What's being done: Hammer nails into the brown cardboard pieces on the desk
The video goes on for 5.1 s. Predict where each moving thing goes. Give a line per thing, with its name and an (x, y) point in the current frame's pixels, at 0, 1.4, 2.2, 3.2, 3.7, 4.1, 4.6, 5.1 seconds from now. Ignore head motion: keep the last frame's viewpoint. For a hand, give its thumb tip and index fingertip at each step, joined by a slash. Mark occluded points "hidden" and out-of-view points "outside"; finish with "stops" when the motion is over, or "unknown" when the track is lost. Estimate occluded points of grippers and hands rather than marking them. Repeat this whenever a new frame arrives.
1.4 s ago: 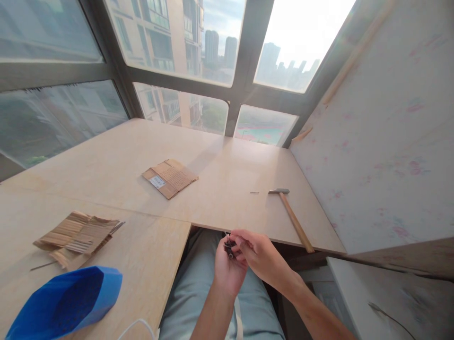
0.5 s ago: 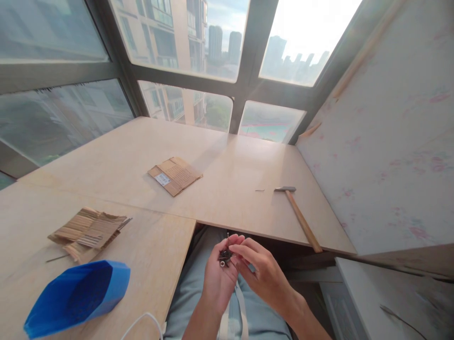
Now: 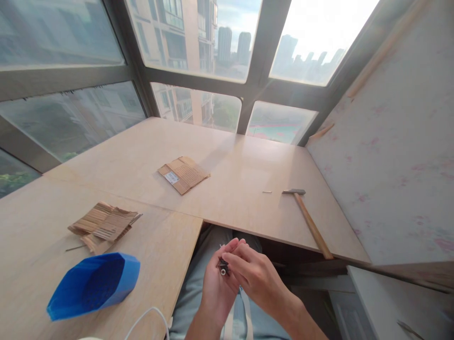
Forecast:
handful of mixed nails and screws: (223, 267) (220, 265) (208, 265) (192, 287) (192, 290) (193, 293) (194, 295) (179, 290)
left hand: (228, 248)/(236, 241) (221, 250)/(226, 239) (206, 251)/(210, 242) (193, 270)/(195, 271) (193, 272)/(195, 274) (194, 273)/(196, 276) (195, 273)/(200, 275) (180, 272)/(187, 260)
right hand: (230, 262)/(222, 261) (226, 260)/(221, 261) (214, 255)/(209, 259) (164, 218)/(163, 219) (170, 214)/(166, 217) (172, 211)/(170, 210) (180, 207)/(176, 212) (184, 257)/(182, 259)

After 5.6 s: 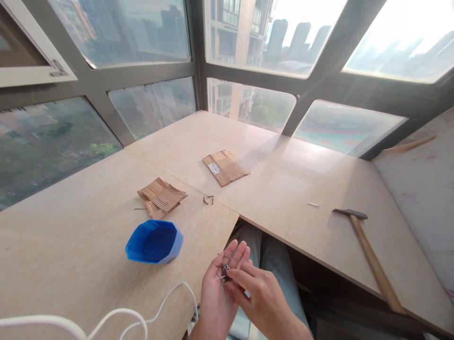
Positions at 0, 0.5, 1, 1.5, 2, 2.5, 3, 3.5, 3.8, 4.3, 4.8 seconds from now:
few thin dark nails: hidden hidden hidden hidden hidden hidden hidden hidden hidden (231, 232) (224, 243)
right hand: (230, 281)/(227, 285) (239, 273)/(237, 280) (237, 279)/(231, 282) (239, 279)/(232, 286) (238, 276)/(239, 287) (243, 272)/(241, 284) (244, 261)/(242, 269) (238, 256)/(234, 265) (236, 261)/(232, 266) (232, 238)/(235, 236) (226, 245)/(227, 245)

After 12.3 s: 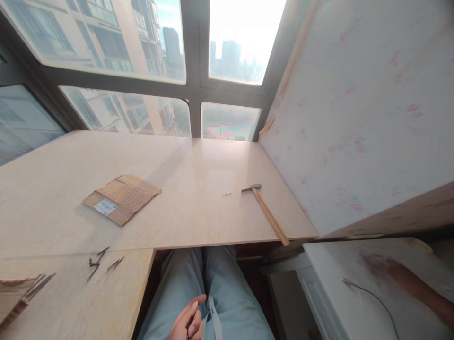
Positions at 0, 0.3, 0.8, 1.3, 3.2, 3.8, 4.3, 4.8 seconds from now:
left hand: (197, 300)/(202, 299) (198, 301)/(203, 299) (199, 299)/(204, 297) (201, 298)/(204, 295) (183, 331)/(193, 331) (171, 311)/(179, 298) outside/(160, 317) (14, 297)/(12, 291)

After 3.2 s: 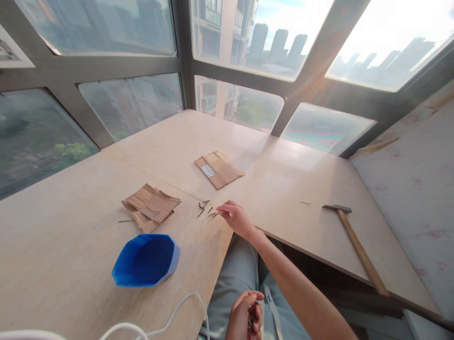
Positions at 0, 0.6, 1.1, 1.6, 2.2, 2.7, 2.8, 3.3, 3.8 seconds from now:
torn corrugated cardboard piece: (150, 206) (150, 206) (150, 206) (150, 206) (146, 196) (140, 184) (140, 187) (136, 190) (136, 190)
left hand: (258, 292)/(260, 297) (261, 271)/(263, 265) (280, 305)/(282, 271) (186, 202)/(179, 198) (161, 218)/(162, 204) (136, 196)/(139, 193) (134, 209)/(133, 196) (125, 228)/(130, 229) (133, 225)/(133, 222)

